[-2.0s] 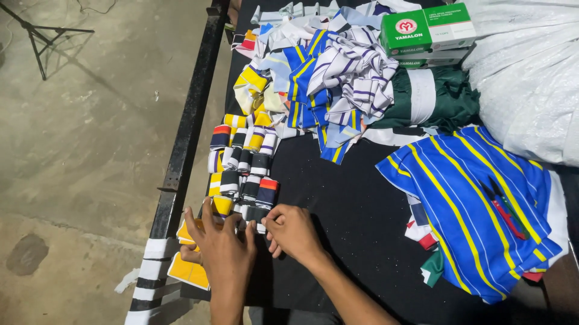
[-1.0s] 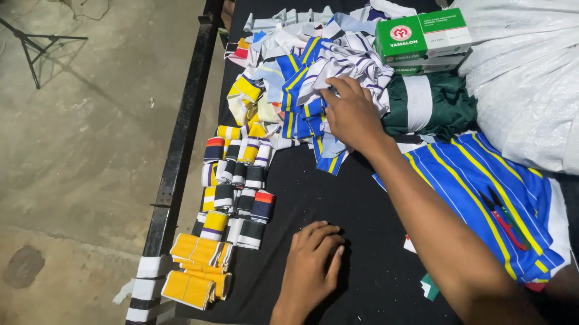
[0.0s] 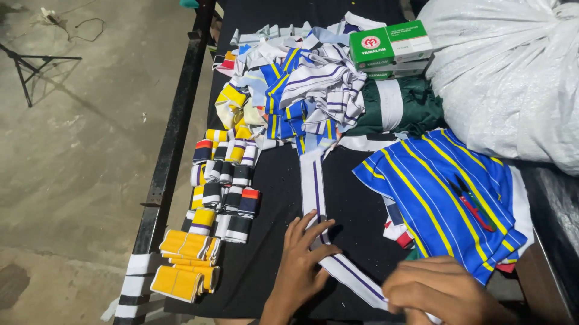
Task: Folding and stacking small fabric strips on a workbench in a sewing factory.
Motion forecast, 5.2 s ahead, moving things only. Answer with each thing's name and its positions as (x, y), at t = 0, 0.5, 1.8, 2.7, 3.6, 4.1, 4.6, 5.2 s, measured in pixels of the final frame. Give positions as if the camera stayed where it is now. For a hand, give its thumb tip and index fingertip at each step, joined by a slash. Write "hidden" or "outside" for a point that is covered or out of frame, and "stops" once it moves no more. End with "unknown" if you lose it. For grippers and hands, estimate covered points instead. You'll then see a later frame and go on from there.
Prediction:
white fabric strip with purple stripe: (318, 230) (391, 208) (310, 214) (318, 218) (319, 206) (319, 205) (320, 207) (330, 213)
left hand: (336, 260)/(339, 254) (352, 292)/(360, 289) (317, 232)/(309, 199) (319, 250)/(330, 245) (327, 267)/(338, 262) (320, 280)/(333, 261) (311, 264)/(322, 256) (330, 291)/(337, 272)
right hand: (395, 300)/(394, 310) (448, 124)/(449, 115) (342, 295)/(329, 291) (340, 300)/(333, 298) (344, 243)/(335, 221) (338, 272)/(334, 263) (337, 273)/(335, 270) (339, 280)/(339, 280)

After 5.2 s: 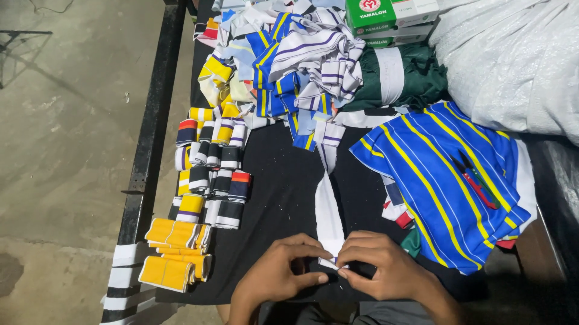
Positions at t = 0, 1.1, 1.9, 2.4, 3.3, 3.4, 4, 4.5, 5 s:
white fabric strip with purple stripe: (327, 199) (330, 193) (330, 191) (330, 189) (366, 239) (368, 230) (339, 183) (322, 190) (330, 186)
left hand: (327, 279)/(334, 259) (319, 245)/(315, 212) (317, 236)/(322, 230) (317, 232)/(322, 228) (346, 229)/(359, 225) (339, 210)/(354, 207) (322, 111)/(334, 102) (311, 130)/(313, 112) (320, 119)/(324, 108)
right hand: (336, 268)/(337, 269) (337, 224)/(336, 216) (340, 221)/(338, 205) (344, 241)/(344, 241) (398, 256)/(394, 255) (409, 256)/(405, 250) (368, 256)/(356, 249) (349, 274)/(341, 263) (352, 276)/(341, 268)

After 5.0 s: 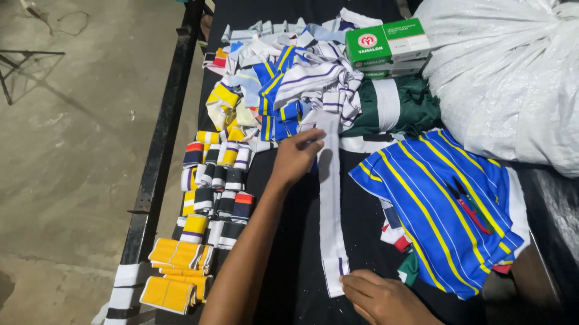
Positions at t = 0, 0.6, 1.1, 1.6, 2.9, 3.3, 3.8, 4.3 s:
left hand: (321, 143)/(325, 132) (310, 276)/(331, 265) (313, 269)/(322, 265) (330, 273)/(323, 268) (324, 263)/(328, 252) (325, 263)/(330, 251) (318, 263)/(326, 251) (320, 260)/(324, 253)
right hand: (352, 298)/(341, 289) (356, 301)/(345, 296) (344, 249)/(337, 234) (347, 272)/(341, 257) (347, 271)/(343, 264) (346, 272)/(339, 263) (345, 271)/(342, 266) (346, 240)/(340, 232)

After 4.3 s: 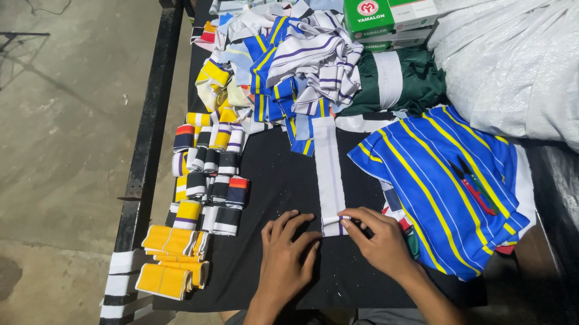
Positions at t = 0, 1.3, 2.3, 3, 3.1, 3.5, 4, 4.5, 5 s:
white fabric strip with purple stripe: (328, 179) (326, 176) (327, 178) (330, 194) stops
left hand: (317, 244)/(321, 236) (322, 233)/(316, 207) (316, 240)/(316, 229) (322, 245)/(325, 229) (323, 244)/(326, 227) (323, 246)/(329, 231) (325, 239)/(324, 234) (326, 238)/(320, 244) (322, 236)/(319, 226)
right hand: (343, 223)/(337, 214) (351, 223)/(346, 196) (346, 232)/(342, 223) (348, 242)/(344, 237) (348, 243)/(343, 238) (348, 243)/(345, 240) (349, 225)/(346, 218) (346, 222)/(344, 212) (349, 219)/(347, 201)

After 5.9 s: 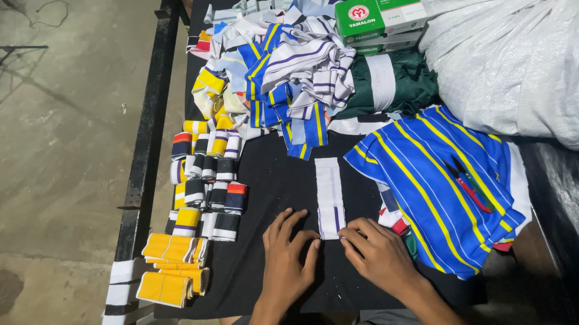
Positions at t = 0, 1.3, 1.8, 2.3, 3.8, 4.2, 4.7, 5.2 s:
white fabric strip with purple stripe: (330, 200) (334, 210) (334, 209) (333, 224) (339, 240) (337, 244) (313, 240) (220, 252)
left hand: (316, 241)/(318, 237) (316, 240)/(318, 232) (317, 242)/(319, 241) (317, 244)/(319, 226) (327, 251)/(331, 243) (327, 246)/(326, 232) (306, 250)/(303, 244) (218, 264)/(208, 264)
right hand: (345, 241)/(342, 235) (353, 229)/(350, 212) (342, 239)/(339, 231) (343, 222)/(340, 214) (346, 235)/(343, 229) (343, 255)/(339, 247) (346, 261)/(332, 245) (345, 263)/(331, 245)

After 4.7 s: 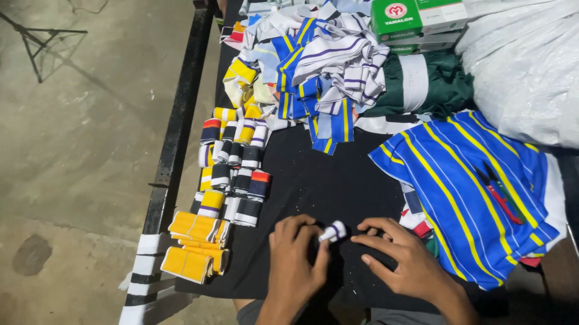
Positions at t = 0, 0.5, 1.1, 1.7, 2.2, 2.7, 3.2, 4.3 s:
white fabric strip with purple stripe: (333, 232) (240, 237) (235, 236) stops
second white fabric strip with purple stripe: hidden hidden hidden hidden (362, 93) (353, 189) (355, 220) (363, 249)
left hand: (325, 242)/(322, 235) (237, 248)/(227, 247) (244, 248)/(235, 245) (349, 135)/(356, 112) (358, 125)/(369, 105) (375, 229)/(378, 233) (343, 220)/(344, 213) (326, 213)/(333, 179)
right hand: (364, 257)/(351, 239) (362, 259)/(350, 240) (359, 258)/(349, 242) (358, 247)/(351, 238) (360, 240)/(351, 238) (379, 228)/(372, 203) (366, 256)/(362, 245) outside/(373, 310)

